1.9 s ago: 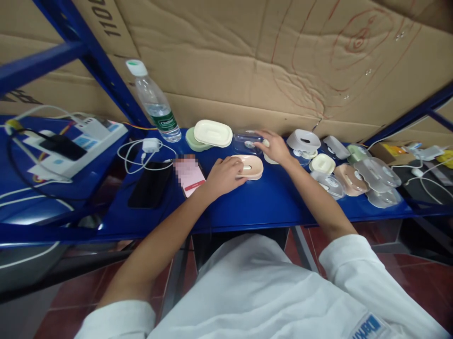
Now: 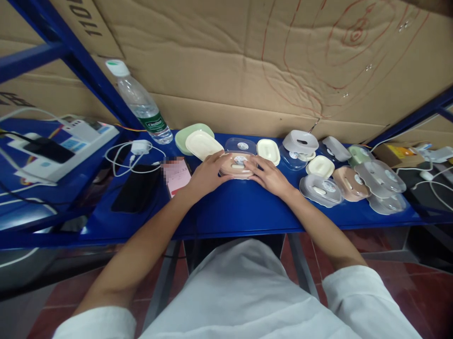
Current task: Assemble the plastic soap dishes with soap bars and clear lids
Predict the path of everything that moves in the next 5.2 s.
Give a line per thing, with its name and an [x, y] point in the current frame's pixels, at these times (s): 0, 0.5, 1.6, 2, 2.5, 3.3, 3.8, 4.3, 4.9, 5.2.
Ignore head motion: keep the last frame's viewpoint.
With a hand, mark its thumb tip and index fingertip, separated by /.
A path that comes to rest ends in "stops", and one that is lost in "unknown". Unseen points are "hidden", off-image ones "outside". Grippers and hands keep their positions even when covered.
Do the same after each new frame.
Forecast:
pink soap dish: [238, 167] [240, 165] [241, 166] [240, 166] [240, 165] [244, 169] [246, 170] [263, 150] [342, 143] [339, 142]
clear plastic lid: [239, 163] [240, 161] [242, 162] [241, 162] [241, 161] [245, 165] [246, 165] [265, 147] [344, 140] [341, 139]
left hand: [232, 176]/[231, 154] [232, 173]/[233, 155] [232, 173]/[236, 156] [232, 172]/[235, 155] [231, 172]/[234, 156] [235, 177]/[239, 162] [237, 184]/[239, 160] [237, 173]/[237, 148] [230, 165]/[233, 158] [230, 165]/[233, 163]
right hand: [249, 178]/[241, 162] [251, 174]/[243, 161] [252, 174]/[247, 159] [253, 173]/[246, 158] [252, 173]/[245, 158] [250, 180]/[247, 156] [250, 183]/[249, 156] [265, 167]/[273, 138] [338, 143]/[355, 138] [333, 147]/[349, 142]

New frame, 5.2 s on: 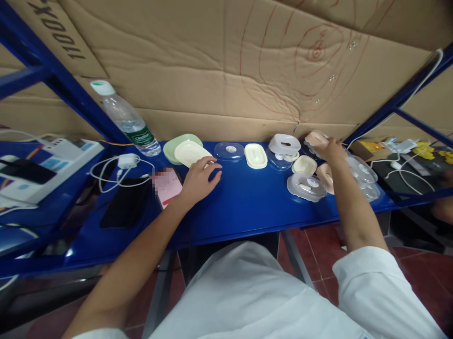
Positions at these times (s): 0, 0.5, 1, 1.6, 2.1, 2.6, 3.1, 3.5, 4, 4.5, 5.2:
cream oval tray: [192, 153] [192, 153] [192, 153] [192, 153] [192, 153] [192, 153] [192, 153] [192, 153] [192, 153] [193, 156] [230, 186]
cream oval tray: [256, 155] [256, 155] [256, 155] [256, 155] [256, 155] [236, 176] [236, 180] [230, 183] [232, 180] hidden hidden
grey soap dish: [285, 144] [285, 144] [278, 145] [262, 143] [233, 159] [227, 163] [230, 162] [230, 164] [231, 167] [234, 166] [239, 164]
left hand: [219, 171]/[222, 169] [221, 173]/[224, 173] [222, 174]/[224, 174] [216, 172]/[219, 166] [222, 177]/[226, 168] [226, 181]/[224, 166] [226, 181]/[225, 167] [229, 190]/[225, 168] [224, 183]/[224, 167] [213, 176]/[215, 165] [219, 197]/[230, 187]
right hand: [313, 146]/[327, 141] [310, 141]/[328, 139] [284, 150]/[280, 138] [259, 157]/[249, 149] [249, 169]/[236, 164] [240, 170]/[233, 160] [239, 170]/[240, 158] [239, 170]/[240, 163] [241, 173]/[240, 169] [240, 177]/[237, 171] [267, 159]/[263, 155]

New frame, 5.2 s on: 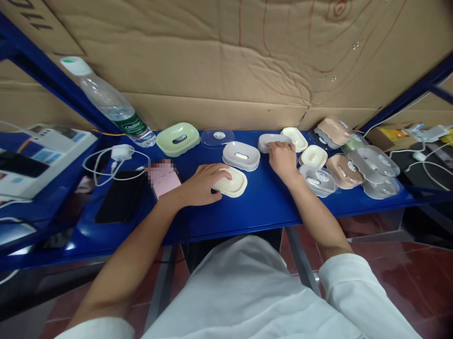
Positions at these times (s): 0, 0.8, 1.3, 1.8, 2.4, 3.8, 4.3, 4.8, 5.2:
cream oval tray: [229, 182] [219, 176] [214, 177] [210, 180] stops
grey soap dish: [273, 143] [268, 141] [253, 140] [215, 134] [188, 127] [209, 147] stops
clear plastic lid: [217, 137] [217, 137] [217, 137] [218, 137] [219, 136] [242, 155] [238, 156] [238, 154] [234, 155]
left hand: [219, 192]/[231, 181] [225, 175]/[221, 166] [227, 173]/[224, 146] [213, 156]/[206, 141] [191, 145]/[181, 134] [207, 162]/[200, 153] stops
right hand: [272, 150]/[267, 145] [265, 147]/[261, 141] [250, 156]/[242, 149] [255, 148]/[250, 138] [220, 149]/[214, 131] [245, 170]/[244, 148] [241, 171]/[237, 149] [238, 169]/[238, 148] [237, 169]/[234, 151]

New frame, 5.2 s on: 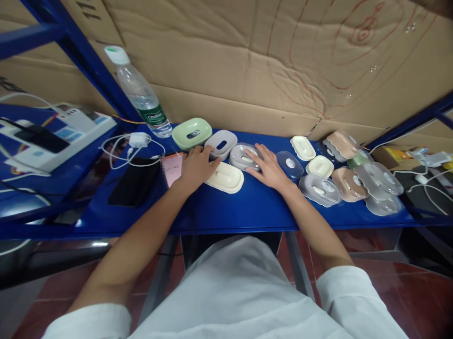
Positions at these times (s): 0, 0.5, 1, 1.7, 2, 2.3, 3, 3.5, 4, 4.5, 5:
cream oval tray: [224, 177] [224, 177] [226, 178] [234, 171] [232, 177] [235, 173] [235, 170] [234, 169] [242, 165] [234, 171] [234, 171]
grey soap dish: [246, 159] [246, 159] [263, 148] stops
grey soap dish: [220, 145] [219, 146] [220, 150] [232, 139] [226, 148] [227, 145] [226, 144] [224, 146] [236, 149] [233, 154] [233, 159]
clear plastic lid: [246, 155] [246, 155] [264, 144] stops
left hand: [218, 159]/[212, 151] [217, 159]/[210, 153] [219, 158]/[210, 154] [230, 168]/[231, 153] [222, 159]/[224, 157] [227, 165]/[231, 152] [224, 162]/[224, 154] [216, 159]/[217, 152] [228, 164]/[229, 161] [225, 167]/[228, 156] [227, 173]/[229, 159]
right hand: [247, 170]/[245, 152] [248, 169]/[245, 151] [234, 194]/[228, 189] [241, 182]/[235, 175] [238, 186]/[233, 169] [240, 182]/[238, 154] [243, 181]/[239, 177] [245, 179]/[239, 169] [245, 173]/[247, 146] [248, 173]/[239, 163] [243, 174]/[236, 166]

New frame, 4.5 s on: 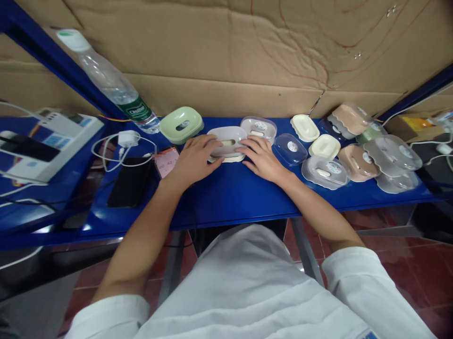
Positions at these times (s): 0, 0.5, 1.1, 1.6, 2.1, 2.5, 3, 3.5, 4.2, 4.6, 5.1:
grey soap dish: [227, 142] [227, 149] [229, 148] [234, 156] [238, 162] [237, 164] [236, 161] [238, 157] [239, 159] [236, 155] [225, 154]
clear plastic lid: [290, 150] [290, 150] [290, 150] [287, 144] [237, 159] [236, 160] [235, 156] [237, 153] [238, 155] [236, 149] [225, 149]
left hand: [220, 158]/[222, 146] [223, 164]/[224, 149] [223, 162]/[226, 152] [230, 168]/[228, 142] [238, 176]/[229, 132] [239, 176]/[234, 139] [234, 170]/[224, 136] [232, 165]/[217, 133] [228, 156]/[220, 132] [232, 163]/[233, 147] [203, 150]/[195, 127]
right hand: [245, 161]/[235, 152] [239, 163]/[231, 155] [256, 143]/[254, 132] [278, 149]/[291, 131] [239, 173]/[235, 150] [235, 172]/[231, 153] [234, 174]/[229, 151] [237, 170]/[233, 147] [237, 171]/[232, 148] [282, 125]/[270, 123] [274, 135]/[273, 125]

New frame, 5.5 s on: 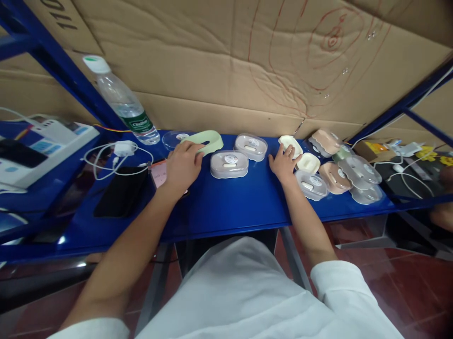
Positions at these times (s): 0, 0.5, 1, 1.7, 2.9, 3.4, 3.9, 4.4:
green soap dish: [203, 143] [227, 151] [207, 128] [229, 164] [231, 162] [235, 166] [235, 168] [230, 166]
cream oval tray: [290, 147] [289, 134] [218, 191] [229, 181] hidden hidden hidden hidden
cream oval tray: [308, 164] [308, 164] [308, 164] [308, 164] [308, 164] [298, 160] [289, 157] [281, 154]
left hand: [203, 153]/[206, 147] [220, 160]/[225, 156] [200, 144]/[202, 136] [225, 172]/[227, 169] [221, 176]/[225, 164] [222, 177]/[226, 165] [227, 182]/[226, 171] [224, 181]/[220, 170]
right hand: [271, 155]/[283, 144] [285, 145]/[283, 138] [222, 206]/[213, 204] [237, 172]/[239, 154] [244, 169]/[244, 160] unknown

